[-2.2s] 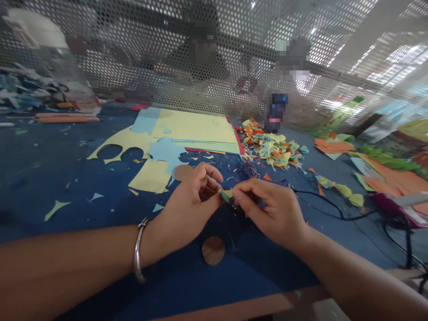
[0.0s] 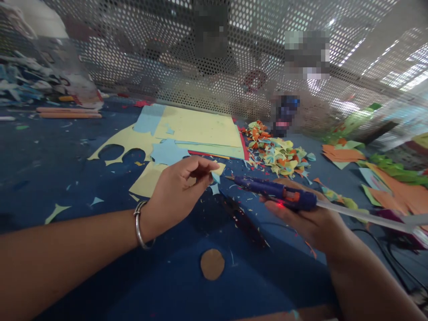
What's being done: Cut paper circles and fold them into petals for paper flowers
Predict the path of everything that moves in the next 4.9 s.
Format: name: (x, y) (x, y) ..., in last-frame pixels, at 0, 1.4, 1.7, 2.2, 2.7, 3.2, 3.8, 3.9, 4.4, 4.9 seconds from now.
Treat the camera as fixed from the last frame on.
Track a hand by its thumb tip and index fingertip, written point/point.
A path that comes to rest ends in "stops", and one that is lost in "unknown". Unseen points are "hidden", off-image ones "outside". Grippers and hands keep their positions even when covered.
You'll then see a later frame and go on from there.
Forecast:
yellow and blue paper petal: (217, 172) (223, 180) (223, 180) (223, 180) (222, 179) (217, 177) (215, 190) (215, 192) (220, 202) (227, 200)
blue hot glue gun: (280, 192) (279, 202) (279, 202) (280, 203) (280, 202) (272, 190) (264, 199) (260, 198) hidden hidden
left hand: (213, 175)/(217, 170) (212, 182)/(223, 178) (212, 183)/(223, 178) (213, 182)/(224, 177) (213, 181)/(221, 177) (219, 179)/(218, 177) (216, 193)/(216, 187) (217, 195)/(218, 190) (218, 204)/(222, 199) (225, 203)/(223, 199)
right hand: (268, 203)/(267, 201) (265, 211)/(270, 209) (265, 211)/(272, 210) (266, 211)/(271, 210) (268, 211)/(272, 210) (273, 200)/(269, 195) (272, 205)/(262, 192) (255, 205)/(248, 192) (229, 205)/(224, 208) (235, 204)/(231, 205)

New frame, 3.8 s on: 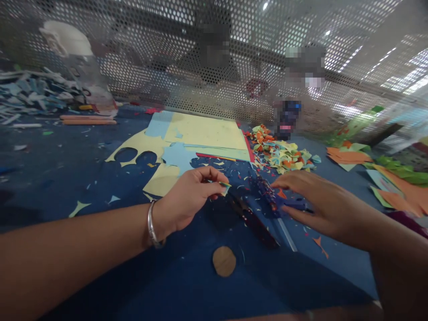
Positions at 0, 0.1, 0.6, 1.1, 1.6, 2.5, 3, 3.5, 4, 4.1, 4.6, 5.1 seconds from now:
yellow and blue paper petal: (226, 187) (226, 189) (231, 198) (238, 197) (239, 198) (237, 197) (243, 199) (241, 196) stops
left hand: (227, 190)/(227, 185) (228, 192)/(228, 187) (229, 200)/(233, 196) (236, 199)/(234, 196) (241, 201)/(232, 204) (241, 186)/(234, 196) (247, 193)/(240, 195) (250, 195)/(238, 193) (249, 196)/(239, 197) (248, 195)/(238, 198) (250, 196)/(238, 197) (248, 200)/(238, 187)
right hand: (281, 203)/(270, 190) (265, 201)/(257, 189) (240, 201)/(235, 204) (245, 200)/(241, 202) (246, 200)/(247, 204) (243, 203)/(241, 202) (243, 205)/(244, 204) (245, 204)/(245, 201) (242, 206)/(243, 206) (242, 206)/(242, 205) (244, 206)/(245, 203) (246, 203)/(245, 202)

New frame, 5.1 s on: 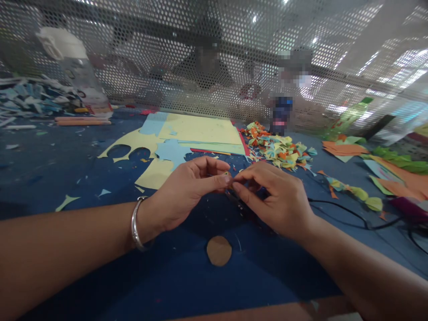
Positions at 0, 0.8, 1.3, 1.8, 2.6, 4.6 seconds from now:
yellow and blue paper petal: (230, 177) (232, 178) (231, 182) (235, 180) (232, 187) (226, 186)
blue hot glue gun: hidden hidden hidden (268, 188) hidden (291, 175)
left hand: (238, 179)/(229, 170) (240, 183)/(227, 163) (242, 188)/(229, 165) (236, 192)/(236, 174) (229, 185)/(223, 181) (221, 180)/(218, 182)
right hand: (237, 185)/(236, 185) (240, 186)/(237, 187) (241, 187)/(238, 192) (242, 181)/(247, 191) (238, 186)/(241, 194) (283, 186)/(297, 200)

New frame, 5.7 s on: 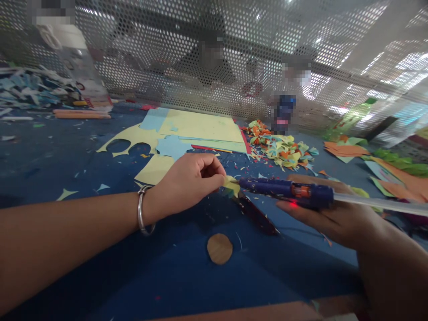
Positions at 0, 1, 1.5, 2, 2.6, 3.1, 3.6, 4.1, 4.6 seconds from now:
yellow and blue paper petal: (231, 185) (231, 182) (233, 177) (242, 184) (240, 187) (238, 187) (239, 188) (221, 210) (221, 210)
blue hot glue gun: (289, 190) (289, 172) (277, 190) (270, 177) stops
left hand: (224, 181)/(222, 182) (228, 177)/(224, 178) (229, 174)/(224, 172) (239, 184)/(229, 184) (242, 192)/(232, 182) (242, 190)/(230, 172) (226, 161)/(225, 171) (229, 167)/(225, 173) (211, 148)/(208, 150)
right hand: (280, 203)/(291, 207) (282, 181)/(299, 188) (287, 197)/(282, 186) (255, 195)/(253, 196) (249, 196)/(249, 203) (246, 198)/(244, 202) (249, 195)/(249, 202) (241, 206)/(241, 208) (266, 203)/(267, 209)

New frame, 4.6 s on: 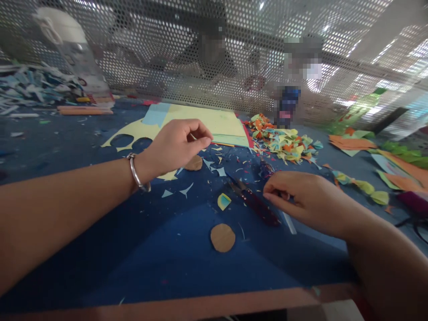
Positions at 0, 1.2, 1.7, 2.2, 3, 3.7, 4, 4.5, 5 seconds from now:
dark thread snips: (255, 203) (255, 203) (255, 203) (253, 197) (280, 166) (274, 155) (271, 157) (269, 162) (265, 163)
small yellow paper square: (167, 176) (160, 166) (161, 145) (182, 150) (223, 161) (229, 179) (227, 170) (227, 163) (228, 165)
left hand: (213, 140)/(210, 143) (167, 165)/(163, 147) (177, 135)/(163, 127) unknown
right hand: (269, 194)/(269, 201) (262, 198)/(260, 200) (263, 199)/(261, 201) (261, 207)/(256, 201) (271, 176)/(264, 172) (272, 166)/(263, 186) (274, 165)/(269, 183) (268, 171)/(277, 189) (265, 173)/(275, 192)

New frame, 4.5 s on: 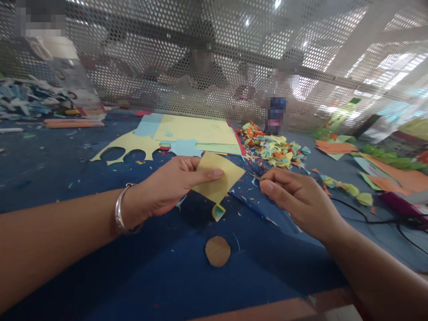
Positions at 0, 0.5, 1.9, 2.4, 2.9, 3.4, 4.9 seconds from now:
dark thread snips: (256, 177) (253, 178) (249, 178) (248, 178) (248, 180) (247, 181) (245, 187)
small yellow paper square: (219, 177) (219, 179) (221, 184) (224, 190) (224, 194) (224, 196) (227, 206)
left hand: (228, 175)/(229, 176) (231, 177)/(232, 180) (233, 182)/(233, 185) (235, 186)/(235, 189) (237, 189)/(236, 192) (238, 192)/(239, 194) (241, 200)/(242, 207)
right hand: (258, 182)/(268, 199) (256, 183)/(267, 201) (254, 185)/(267, 203) (253, 185)/(267, 204) (254, 187)/(267, 205) (252, 187)/(266, 206) (250, 191)/(262, 208)

